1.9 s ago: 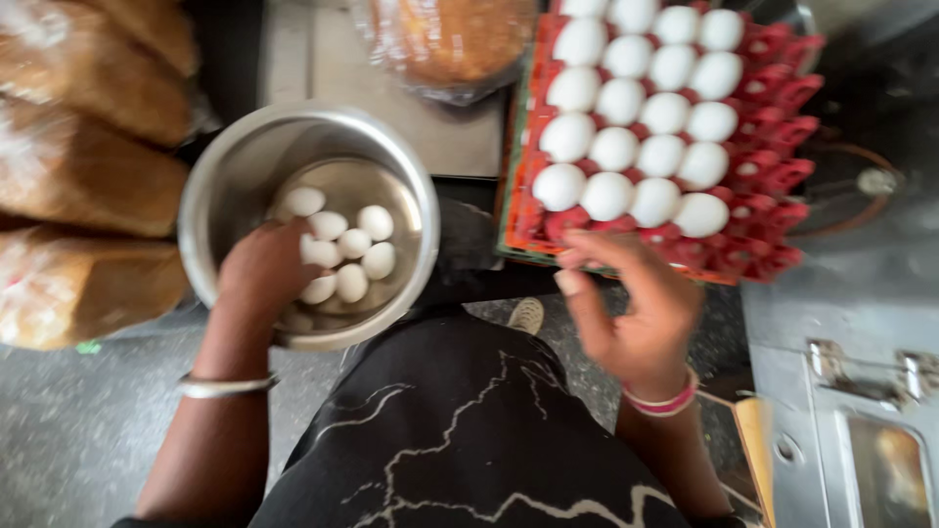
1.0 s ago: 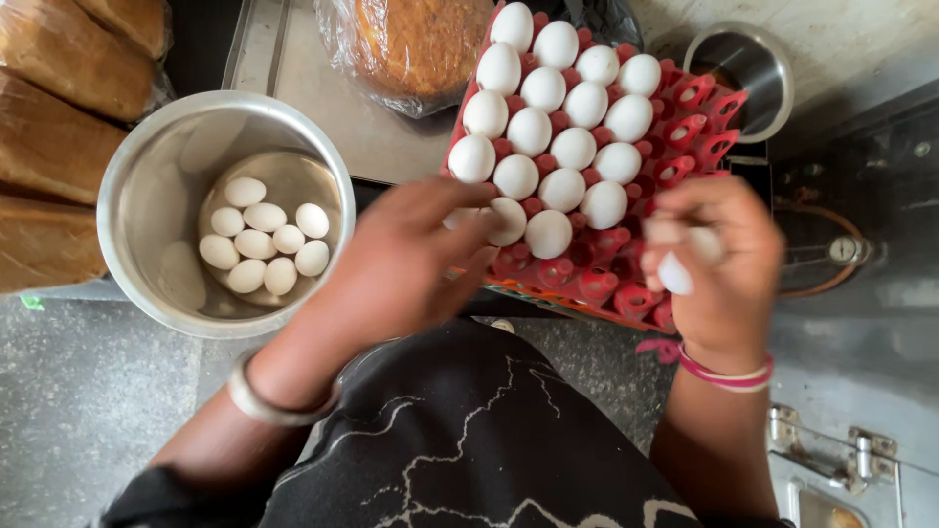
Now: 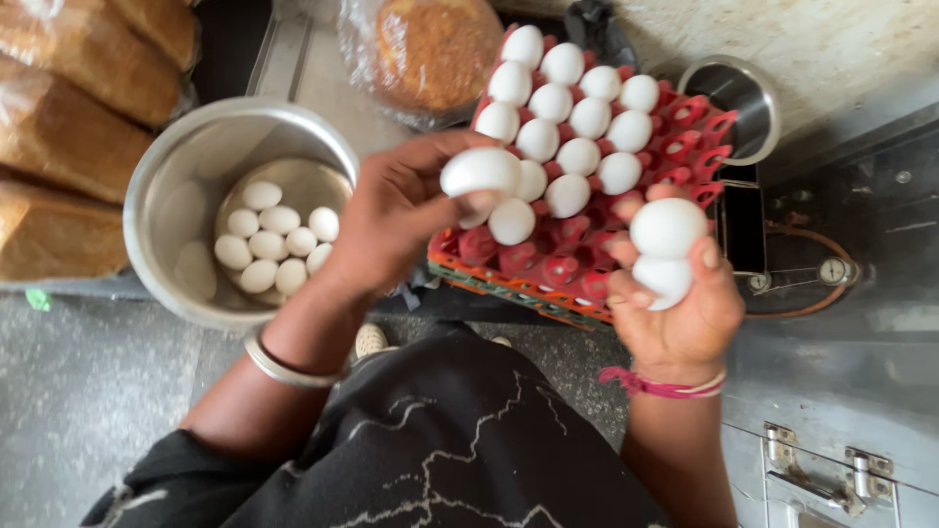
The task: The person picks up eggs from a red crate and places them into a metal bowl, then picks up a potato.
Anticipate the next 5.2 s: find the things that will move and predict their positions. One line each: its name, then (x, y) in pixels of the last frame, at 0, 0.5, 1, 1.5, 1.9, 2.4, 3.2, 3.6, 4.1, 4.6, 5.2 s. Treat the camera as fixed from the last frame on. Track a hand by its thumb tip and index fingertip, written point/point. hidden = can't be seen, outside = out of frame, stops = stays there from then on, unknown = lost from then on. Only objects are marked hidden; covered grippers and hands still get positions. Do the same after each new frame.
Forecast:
white egg: (662, 279) (284, 255) hidden hidden hidden hidden hidden hidden hidden hidden hidden
white egg: (668, 229) (277, 245) (277, 218) (264, 237) hidden hidden hidden hidden hidden hidden hidden
white egg: (480, 176) (242, 252) (240, 228) (238, 206) hidden hidden hidden hidden hidden hidden hidden
white egg: (638, 94) (638, 94) (638, 94) (638, 94) (638, 94) (638, 94) (634, 94) (653, 76) (682, 78) (676, 76) (665, 87)
white egg: (629, 131) (629, 131) (629, 131) (629, 131) (629, 131) (629, 131) (631, 128) (638, 118) stops
white egg: (619, 172) (619, 172) (619, 172) (619, 172) (619, 172) (619, 172) (621, 164) (631, 152) (644, 151) (640, 154) (686, 136)
left hand: (482, 199)/(497, 143) (231, 274)/(233, 240) (238, 260)/(247, 245) (239, 253)/(239, 225) (337, 242)/(337, 198) (563, 207)/(581, 170) (572, 192)/(581, 178) (571, 191)/(578, 181) (567, 194)/(579, 176) (567, 191)/(576, 176) (575, 205)/(583, 154)
right hand: (705, 246)/(668, 189) (265, 270)/(242, 231) (276, 238)/(263, 208) (274, 252)/(255, 208) (513, 285)/(514, 207) (626, 199)/(621, 53) (614, 184)/(614, 95) (624, 185)/(623, 119) (625, 175)/(650, 114) (623, 179)/(641, 121) (697, 151)/(687, 96)

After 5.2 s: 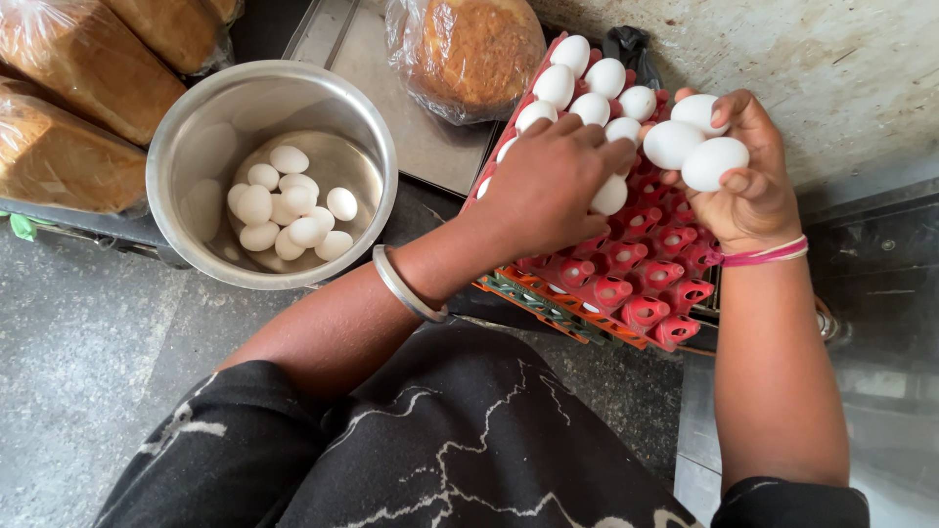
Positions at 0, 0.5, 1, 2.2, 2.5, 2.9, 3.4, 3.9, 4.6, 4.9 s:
white egg: (700, 114) (611, 119) (285, 156) hidden hidden hidden hidden hidden hidden hidden
white egg: (673, 144) (587, 164) (253, 184) hidden hidden hidden hidden hidden hidden hidden
white egg: (714, 163) (640, 193) (271, 188) hidden hidden hidden hidden hidden hidden hidden
white egg: (607, 194) (517, 176) (240, 187) hidden hidden hidden hidden hidden hidden hidden
white egg: (637, 101) (637, 101) (637, 101) (637, 101) (637, 101) (637, 101) (637, 101) (654, 92) (665, 127) (678, 133)
white egg: (622, 132) (622, 132) (622, 132) (622, 132) (622, 132) (622, 132) (622, 132) (622, 132) (631, 131) (643, 130)
white egg: (614, 164) (614, 164) (614, 164) (614, 164) (614, 164) (614, 164) (622, 174) (618, 175) (257, 111) (263, 155)
left hand: (600, 212)/(617, 164) (510, 203)/(542, 143) (239, 204)/(237, 172) (274, 201)/(280, 180) (277, 182)/(268, 150) (458, 203)/(462, 169) (616, 169)/(635, 146) (626, 163)/(644, 154) (259, 123)/(238, 79) (261, 172)/(255, 130)
right hand: (726, 176)/(721, 124) (666, 211)/(644, 140) (261, 192)/(273, 154) (286, 176)/(298, 174) (255, 187)/(274, 143) (603, 144)/(634, 76) (650, 137)/(623, 53) (641, 131)/(641, 82) (626, 154)/(639, 118) (638, 153)/(652, 112)

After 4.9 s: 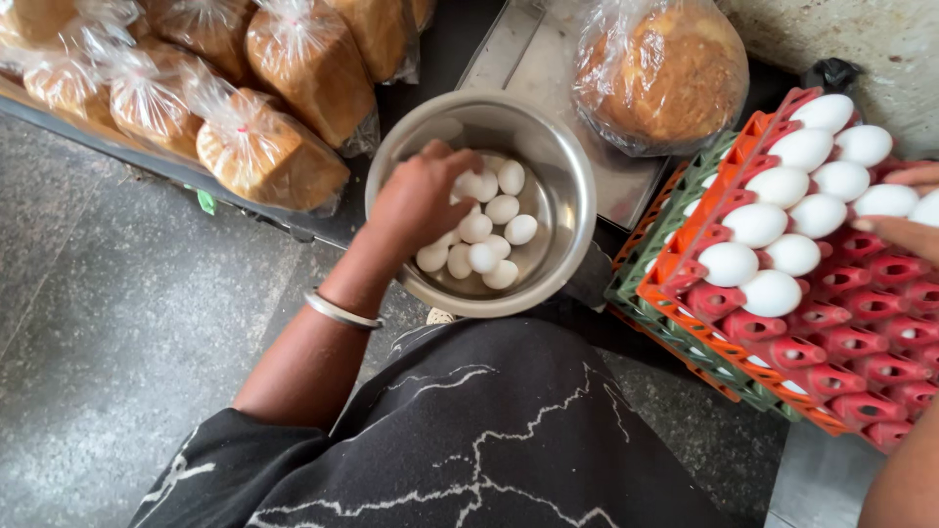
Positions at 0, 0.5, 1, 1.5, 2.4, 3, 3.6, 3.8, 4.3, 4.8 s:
white egg: (927, 211) (503, 191) (504, 209) hidden hidden hidden hidden hidden hidden hidden
white egg: (886, 204) (484, 186) (508, 174) (512, 172) hidden hidden hidden hidden hidden hidden
white egg: (863, 145) (863, 145) (863, 145) (863, 145) (863, 145) (863, 145) (868, 148) outside outside (904, 203)
white egg: (770, 292) (770, 292) (770, 292) (770, 292) (770, 292) (770, 292) (772, 307) (788, 286) (771, 293) (605, 251)
white egg: (792, 254) (792, 254) (792, 254) (792, 254) (792, 254) (792, 254) (792, 254) (792, 254) (792, 254) (644, 233)
left hand: (474, 204)/(478, 164) (464, 194)/(475, 162) (468, 207)/(485, 172) (469, 221)/(493, 174) (515, 190)/(534, 149) (789, 293)/(840, 241) (776, 333)/(839, 292) (810, 334)/(857, 272) (859, 315)/(840, 297) (838, 263)/(852, 249)
right hand: (869, 226)/(896, 181) (477, 198)/(494, 170) (493, 231)/(504, 200) (502, 225)/(506, 185) (554, 286)/(552, 252) (931, 259)/outside (888, 162)/(899, 130) outside (929, 220)/(936, 193) (854, 214)/(865, 167)

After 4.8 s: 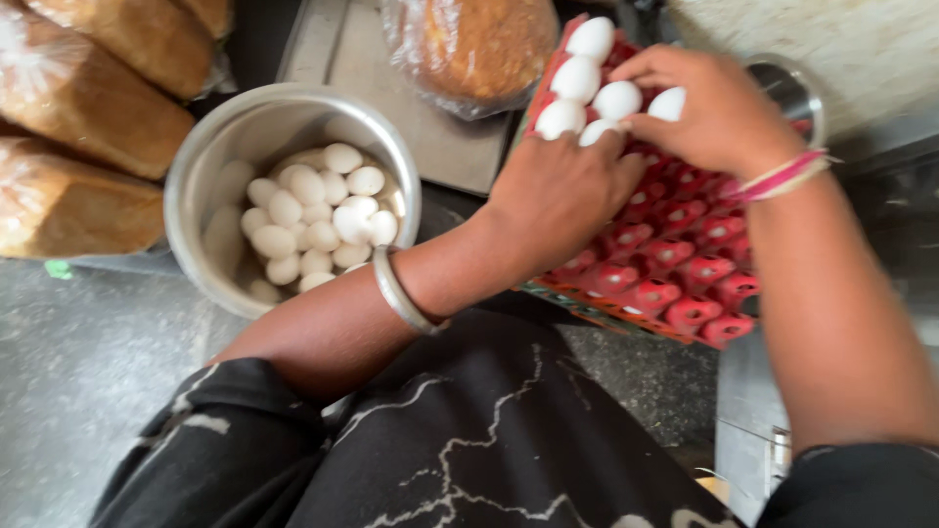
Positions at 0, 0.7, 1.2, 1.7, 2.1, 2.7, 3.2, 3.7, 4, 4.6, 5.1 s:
white egg: (668, 104) (475, 307) hidden hidden hidden hidden hidden hidden hidden hidden hidden
white egg: (399, 218) (241, 214) hidden hidden hidden hidden hidden hidden hidden hidden hidden
white egg: (616, 100) (435, 263) (364, 207) (324, 176) hidden hidden hidden hidden hidden hidden hidden
white egg: (447, 192) (268, 207) hidden hidden hidden hidden hidden hidden hidden hidden hidden
white egg: (597, 132) (597, 132) (597, 132) (597, 132) (597, 132) (597, 132) (635, 117) (393, 305) (309, 219) (275, 212) hidden
left hand: (606, 177)/(616, 159) (270, 234)/(257, 191) (265, 248)/(282, 230) (269, 254)/(274, 207) (276, 238)/(274, 185) (315, 214)/(303, 145) (452, 268)/(450, 205) (398, 281)/(425, 264) (320, 249)/(308, 211) (274, 239)/(257, 180) (378, 338)/(400, 298)
right hand: (622, 126)/(619, 77) (447, 278)/(425, 226) (310, 271)/(317, 242) (323, 201)/(304, 170) (317, 228)/(296, 177) (550, 215)/(547, 184) (612, 146)/(628, 87) (392, 327)/(366, 251) (430, 263)/(433, 203) (372, 262)/(373, 217) (435, 291)/(430, 264)

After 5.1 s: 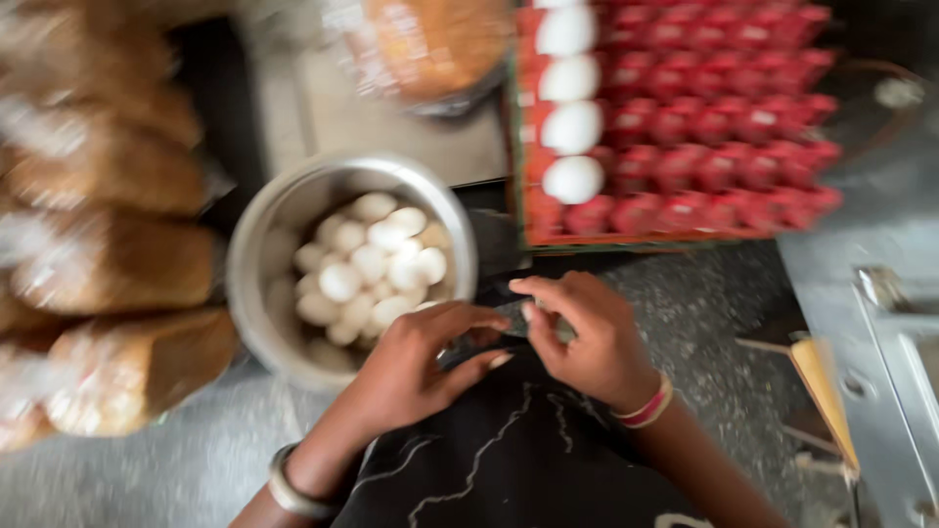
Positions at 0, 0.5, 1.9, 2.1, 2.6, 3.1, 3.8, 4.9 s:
left hand: (506, 364)/(508, 320) (810, 431)/(841, 376) outside outside outside outside outside outside
right hand: (535, 299)/(523, 278) (840, 370)/(867, 334) outside outside outside outside outside outside

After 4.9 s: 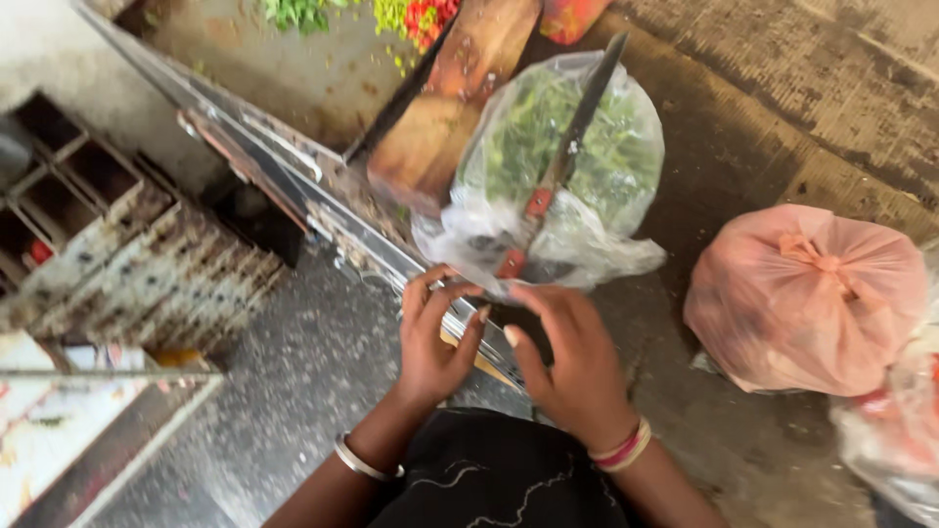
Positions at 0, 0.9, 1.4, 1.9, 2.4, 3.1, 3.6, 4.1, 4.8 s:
knife with red handle: (562, 158) (675, 187) (661, 180) stops
clear plastic bag of green vegetables: (555, 169) (560, 190) (562, 180) (562, 198) (559, 187) (537, 206) (548, 178) (575, 200) (561, 213)
left hand: (479, 312)/(472, 288) (486, 144)/(484, 131) (496, 93)/(496, 105) (479, 245)/(449, 175) (490, 275)/(433, 163) (426, 256)/(305, 144) (410, 231)/(263, 116) (423, 267)/(292, 150) (398, 247)/(269, 154)
right hand: (513, 334)/(514, 293) (627, 287)/(639, 266) (495, 250)/(492, 219) (497, 335)/(439, 284) (489, 275)/(465, 244) (548, 267)/(522, 237) (627, 166)/(622, 119) (582, 167)/(588, 112) (553, 222)/(561, 199)

